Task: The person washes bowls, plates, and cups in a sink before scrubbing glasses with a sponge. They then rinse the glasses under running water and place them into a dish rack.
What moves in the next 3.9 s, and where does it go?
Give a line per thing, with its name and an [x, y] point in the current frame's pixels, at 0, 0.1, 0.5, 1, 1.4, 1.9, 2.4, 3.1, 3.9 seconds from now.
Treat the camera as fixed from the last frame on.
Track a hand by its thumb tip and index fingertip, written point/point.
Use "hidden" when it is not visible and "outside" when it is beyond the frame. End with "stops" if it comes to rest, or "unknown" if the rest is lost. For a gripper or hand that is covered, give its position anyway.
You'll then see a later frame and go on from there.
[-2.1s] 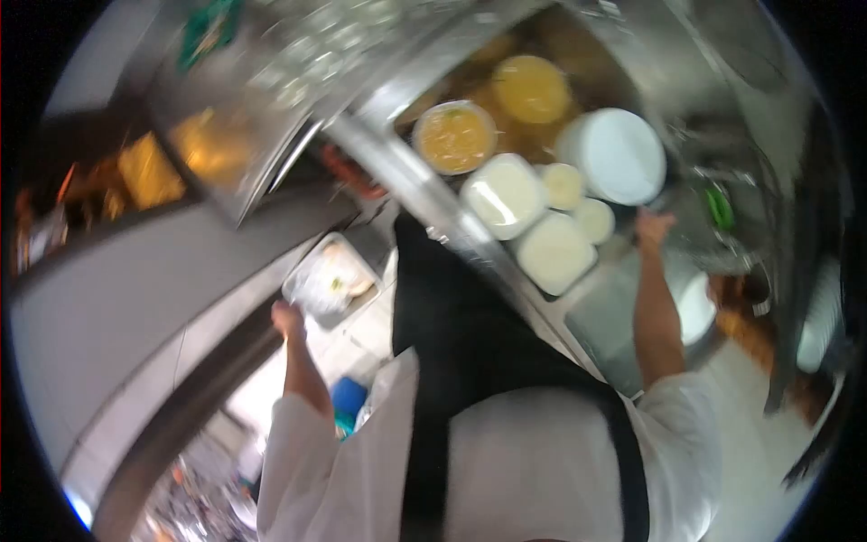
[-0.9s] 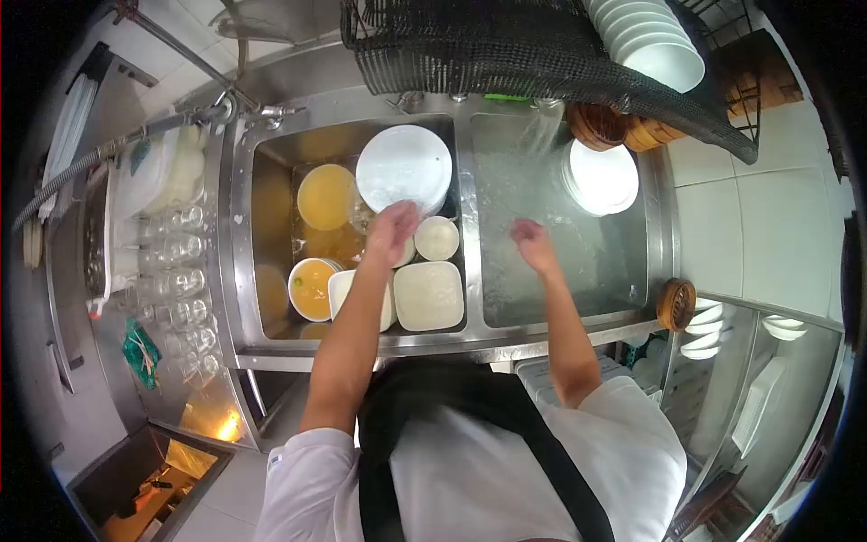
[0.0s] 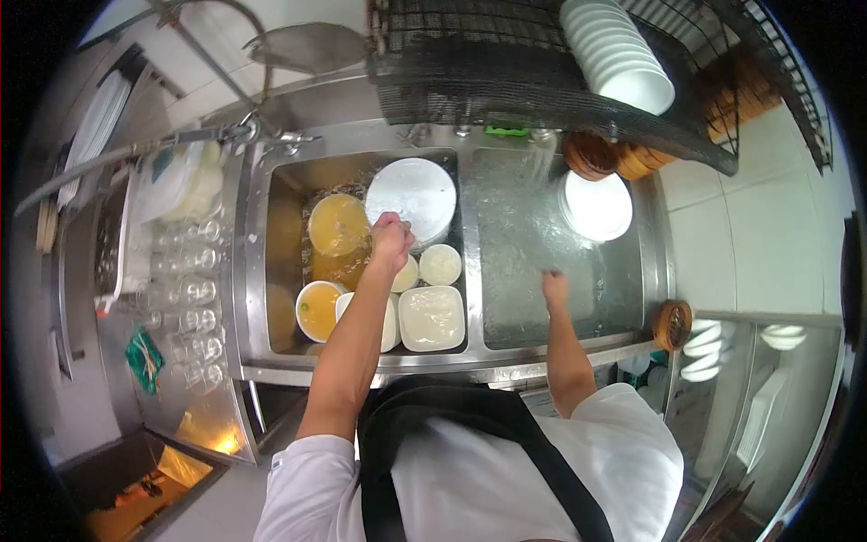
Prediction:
dark green sponge: [161, 163] [161, 163] [161, 163] [161, 163] [161, 163] [182, 137] [187, 140] [142, 166] [201, 408]
short clear drinking glass: [206, 378] [206, 378] [206, 378] [206, 378] [206, 378] [206, 378] [206, 378] [203, 381] [205, 404]
left hand: [410, 218]/[401, 214] [393, 228]/[385, 226] [420, 230]/[433, 237] [227, 363]/[211, 359] [186, 418]/[174, 419] [176, 408]/[175, 409] [169, 405]/[163, 405] [220, 394]/[197, 398] [215, 392]/[196, 393]
right hand: [545, 269]/[548, 273] [554, 291]/[548, 291] [444, 251]/[427, 247] [354, 276]/[352, 268] [170, 249]/[168, 242] [187, 151]/[178, 141] [192, 147]/[184, 128] [139, 155]/[134, 166] [210, 409]/[200, 403]

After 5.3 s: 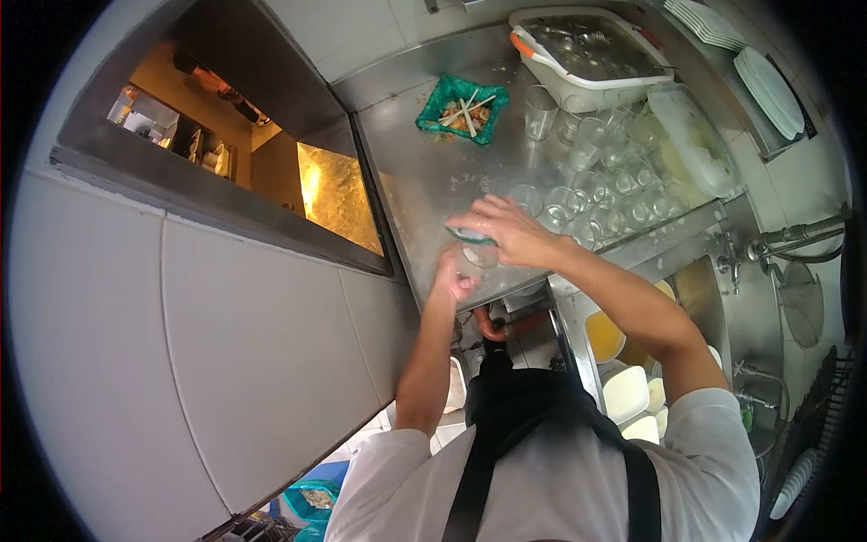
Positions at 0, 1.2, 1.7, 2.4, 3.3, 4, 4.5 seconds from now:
dark green sponge: [470, 234] [501, 224] [511, 206] [494, 265] [579, 209] [704, 164] [702, 142]
short clear drinking glass: [473, 257] [460, 241] [400, 211] stops
short clear drinking glass: [524, 202] hidden hidden [490, 249] [431, 260] [409, 254] [409, 254]
left hand: [462, 235]/[476, 238] [433, 232]/[462, 221] [404, 232]/[427, 211] [482, 234]/[496, 240] [450, 267]/[432, 271] [571, 282]/[553, 244] [589, 259]/[559, 226]
right hand: [485, 249]/[461, 228] [499, 231]/[501, 216] [512, 217]/[518, 207] [507, 270]/[488, 252] [564, 212]/[570, 188] [700, 171]/[700, 155] [698, 147]/[702, 142]

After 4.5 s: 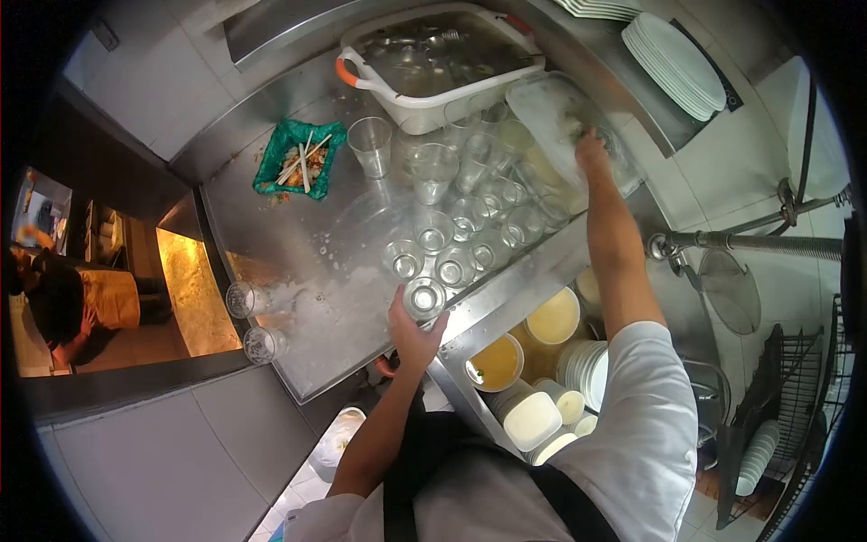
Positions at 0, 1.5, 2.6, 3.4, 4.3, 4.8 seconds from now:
dark green sponge: [585, 133] [576, 389] [381, 319] [396, 365] [445, 320] [449, 282]
short clear drinking glass: [424, 298] [582, 372] [338, 384] [282, 376] stops
short clear drinking glass: [404, 260] [404, 260] hidden [421, 354] [417, 359] [283, 289]
left hand: [446, 313]/[403, 285] [572, 343]/[569, 349] [364, 395]/[335, 392] [403, 351]/[392, 332] [428, 382]/[413, 358] [301, 309]/[283, 304]
right hand: [581, 140]/[587, 132] [574, 401]/[578, 380] [383, 336]/[390, 307] [412, 357]/[401, 341] [431, 334]/[441, 319] [443, 289]/[451, 271]

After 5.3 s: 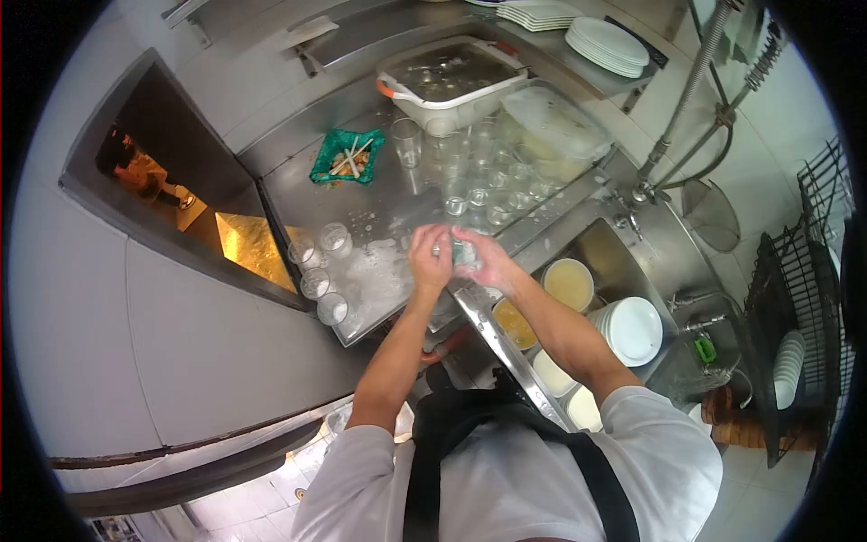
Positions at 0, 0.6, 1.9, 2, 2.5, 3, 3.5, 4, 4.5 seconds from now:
dark green sponge: [462, 252] [498, 237] [435, 242] [457, 250] [496, 255] [488, 227] [577, 132] [502, 202] [491, 240]
short clear drinking glass: [467, 255] [496, 262] [345, 265] stops
short clear drinking glass: [455, 203] [455, 203] [445, 246] [460, 258] [488, 271] [478, 252] [381, 292] [367, 282] [367, 284]
short clear drinking glass: hidden hidden hidden hidden [498, 212] [498, 212] [498, 212] [494, 219] [496, 247]
left hand: [448, 239]/[444, 223] [478, 251]/[471, 246] [442, 241]/[432, 224] [442, 234]/[441, 229] [473, 250]/[480, 255] [486, 265]/[476, 235] [397, 306]/[387, 305] [383, 302]/[371, 285] [490, 248]/[480, 227]
right hand: [457, 233]/[456, 230] [495, 254]/[484, 232] [440, 225]/[435, 224] [457, 236]/[451, 233] [496, 269]/[485, 243] [490, 235]/[493, 222] [562, 143]/[563, 134] [503, 213]/[497, 194] [491, 235]/[489, 230]

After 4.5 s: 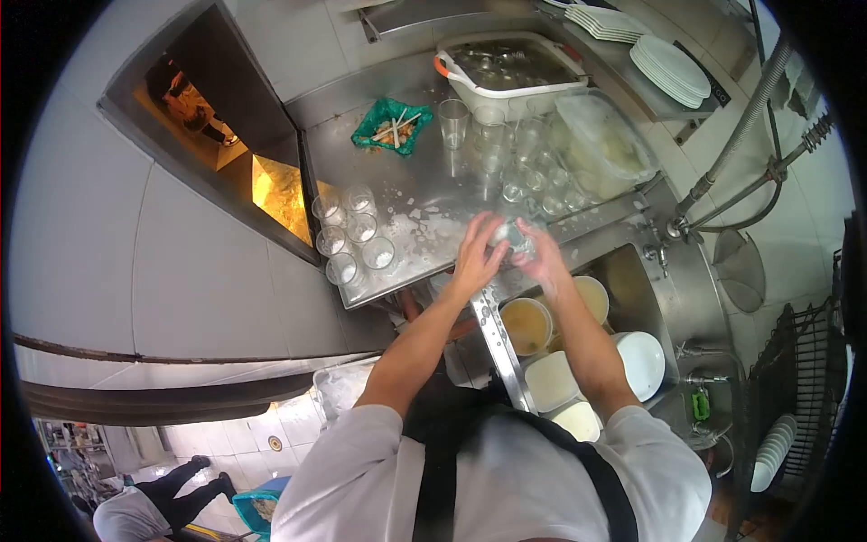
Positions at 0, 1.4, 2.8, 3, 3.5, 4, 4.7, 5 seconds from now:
dark green sponge: [512, 237] [513, 188] [540, 222] [602, 134] [614, 138] [555, 192] [531, 268] [546, 232]
short clear drinking glass: [516, 245] [397, 187] stops
short clear drinking glass: [512, 191] [513, 196] [517, 245] [458, 216] [406, 219] stops
short clear drinking glass: hidden hidden [554, 203] [554, 203] [554, 203] [555, 206] [520, 271] [532, 252]
left hand: [507, 244]/[502, 221] [408, 202]/[394, 196] [520, 263]/[512, 226] [471, 238]/[462, 224] [412, 237]/[405, 230] [461, 246]/[459, 224] [513, 242]/[524, 255] [523, 234]/[519, 228]
right hand: [513, 232]/[513, 227] [505, 195]/[512, 190] [528, 230]/[536, 228] [592, 136]/[606, 122] [614, 147]/[619, 132] [551, 201]/[554, 196] [535, 287]/[524, 263] [537, 241]/[536, 225]

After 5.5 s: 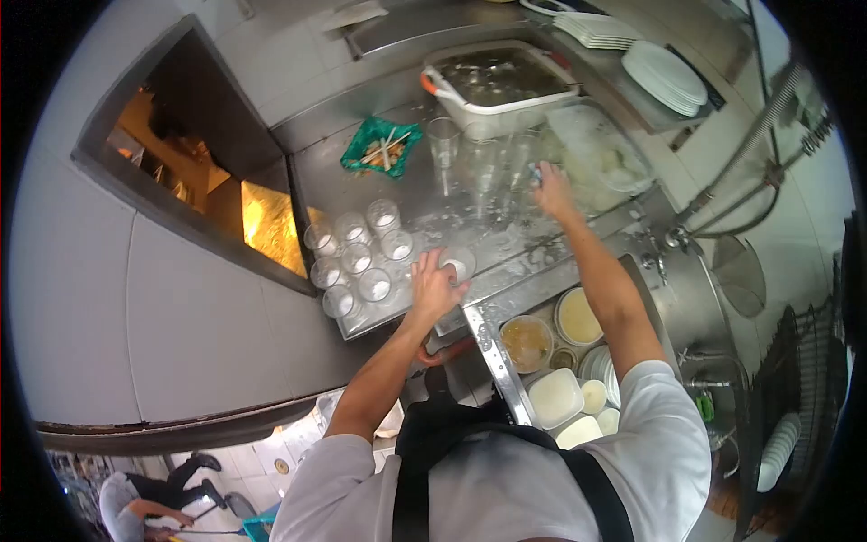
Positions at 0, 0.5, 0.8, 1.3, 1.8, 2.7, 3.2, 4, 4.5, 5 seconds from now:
dark green sponge: [536, 176] [533, 197] [521, 250] [558, 280] [556, 220] [545, 219] [538, 281] [596, 136] [572, 154] [555, 189]
short clear drinking glass: [455, 264] [429, 268] [414, 270] stops
short clear drinking glass: [531, 204] [530, 211] [525, 260] [547, 291] [518, 254] [414, 204] stops
short clear drinking glass: hidden hidden hidden hidden hidden [531, 224] [533, 275] [495, 224] [442, 221] [439, 220]
left hand: [465, 287]/[455, 275] [447, 284]/[437, 259] [523, 251]/[520, 226] [545, 269]/[548, 275] [522, 277]/[518, 249] [515, 237]/[511, 211] [517, 254]/[527, 263] [499, 251]/[491, 236] [442, 245]/[436, 239] [480, 235]/[476, 213]
right hand: [532, 184]/[541, 167] [524, 213]/[534, 196] [531, 237]/[523, 236] [554, 289]/[551, 269] [555, 224]/[563, 213] [534, 224]/[537, 219] [536, 293]/[527, 271] [588, 135]/[600, 127] [577, 172]/[573, 146] [547, 204]/[554, 193]

